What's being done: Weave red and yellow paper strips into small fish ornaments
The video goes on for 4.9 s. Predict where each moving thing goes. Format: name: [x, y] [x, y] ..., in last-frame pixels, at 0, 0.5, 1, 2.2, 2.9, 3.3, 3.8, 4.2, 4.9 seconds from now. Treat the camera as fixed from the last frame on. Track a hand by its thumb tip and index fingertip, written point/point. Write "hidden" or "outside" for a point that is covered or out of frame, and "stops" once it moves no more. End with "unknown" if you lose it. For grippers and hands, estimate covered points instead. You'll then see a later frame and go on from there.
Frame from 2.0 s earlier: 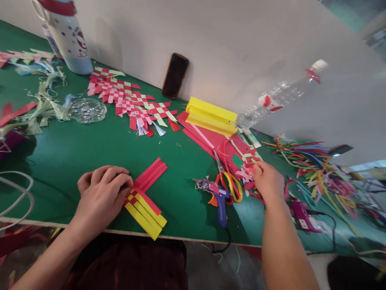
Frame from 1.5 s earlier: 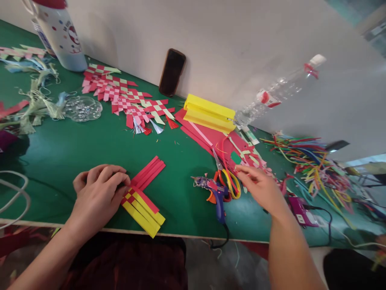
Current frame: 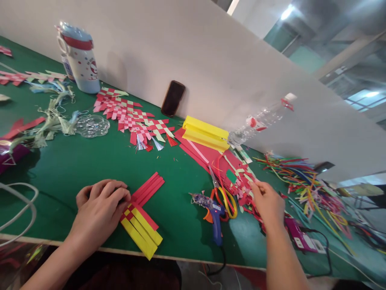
blue hot glue gun: [212, 209] [212, 207] [217, 205] [166, 191] [167, 190] [165, 193] stops
right hand: [251, 184]/[250, 188] [210, 220]/[219, 218] [210, 217]/[212, 207] [162, 195]/[160, 184] [162, 193]/[160, 182] [160, 197]/[158, 184] [160, 195]/[158, 183] [162, 196]/[160, 185] [160, 195]/[158, 188]

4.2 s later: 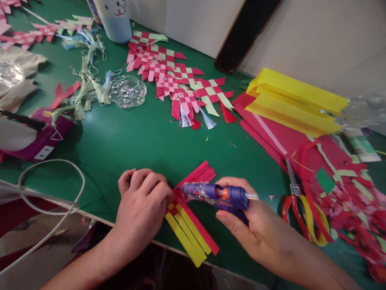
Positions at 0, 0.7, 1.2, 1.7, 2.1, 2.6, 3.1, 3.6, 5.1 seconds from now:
blue hot glue gun: [222, 197] [220, 200] [220, 201] [220, 192] [234, 204] [219, 203] [265, 186] [249, 168] [254, 181]
left hand: [164, 189]/[169, 198] [162, 189]/[169, 198] [162, 189]/[169, 198] [163, 189]/[168, 198] [165, 189]/[168, 199] [162, 190]/[168, 198] [167, 188]/[170, 194] [165, 189]/[168, 185] [172, 230]/[179, 208]
right hand: [220, 208]/[215, 188] [219, 209]/[212, 193] [218, 209]/[214, 193] [220, 203]/[220, 188] [229, 214]/[226, 197] [217, 212]/[217, 197] [249, 194]/[256, 169] [238, 196]/[226, 182] [207, 190]/[184, 178]

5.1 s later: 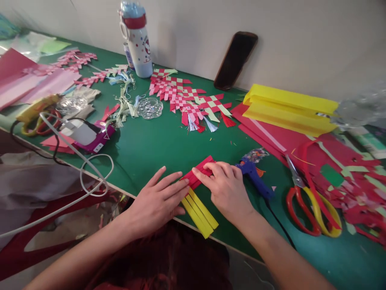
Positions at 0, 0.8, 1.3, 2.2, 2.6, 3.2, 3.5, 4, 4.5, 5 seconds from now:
left hand: [185, 205]/[190, 190] [184, 227]/[189, 188] [179, 198]/[188, 181] [180, 198]/[187, 181] [172, 197]/[188, 180] [178, 223]/[190, 192] [180, 226]/[191, 194] [181, 218]/[192, 196] [184, 228]/[190, 197] [183, 229]/[188, 192]
right hand: [213, 179]/[193, 169] [217, 191]/[198, 180] [198, 206]/[192, 196] [195, 203]/[186, 197] [189, 210]/[183, 202] [192, 213]/[183, 201] [207, 221]/[201, 212] [213, 223]/[207, 211] [210, 221]/[207, 206] [188, 209]/[185, 202]

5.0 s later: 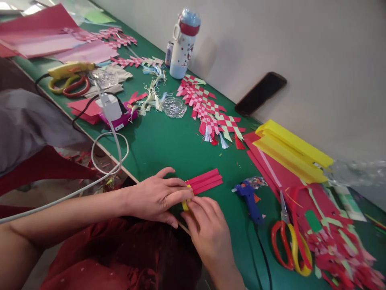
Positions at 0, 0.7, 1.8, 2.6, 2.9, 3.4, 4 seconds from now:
left hand: [182, 228]/[193, 196] [169, 187]/[183, 188] [181, 201]/[197, 194] [180, 195]/[199, 190] [184, 201]/[202, 191] [184, 206]/[194, 198] [183, 211]/[193, 202]
right hand: [188, 211]/[186, 204] [185, 209]/[185, 196] [185, 209]/[185, 195] [205, 224]/[201, 213] [208, 236]/[204, 223] [221, 230]/[210, 230] [227, 209]/[219, 213]

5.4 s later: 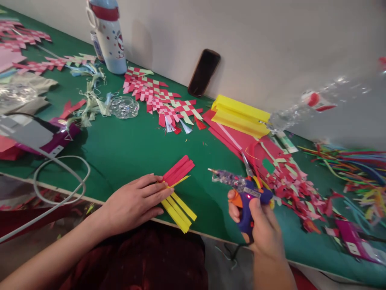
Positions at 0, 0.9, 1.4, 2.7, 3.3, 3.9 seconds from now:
blue hot glue gun: [246, 192] [202, 204] [202, 207] [198, 204] [202, 209] [199, 208]
right hand: [251, 196]/[236, 196] [201, 214]/[195, 198] [201, 213]/[197, 200] [197, 208]/[194, 201] [201, 214]/[197, 206] [200, 212]/[197, 205]

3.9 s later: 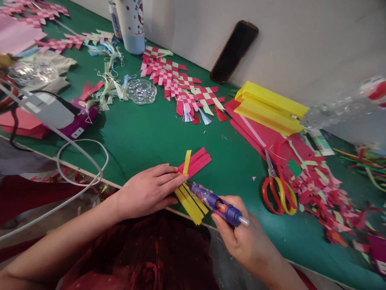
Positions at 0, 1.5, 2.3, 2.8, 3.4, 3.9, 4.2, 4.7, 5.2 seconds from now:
blue hot glue gun: [219, 206] [222, 202] [227, 203] [233, 216] [234, 224] [233, 219] [225, 209] [221, 207] [219, 207]
right hand: [219, 210]/[216, 203] [217, 203]/[227, 200] [235, 230]/[224, 189] [260, 220]/[216, 187] [293, 257]/[219, 201] [230, 216]/[216, 193] [217, 219]/[214, 197] [212, 216]/[211, 198] [209, 212]/[214, 207]

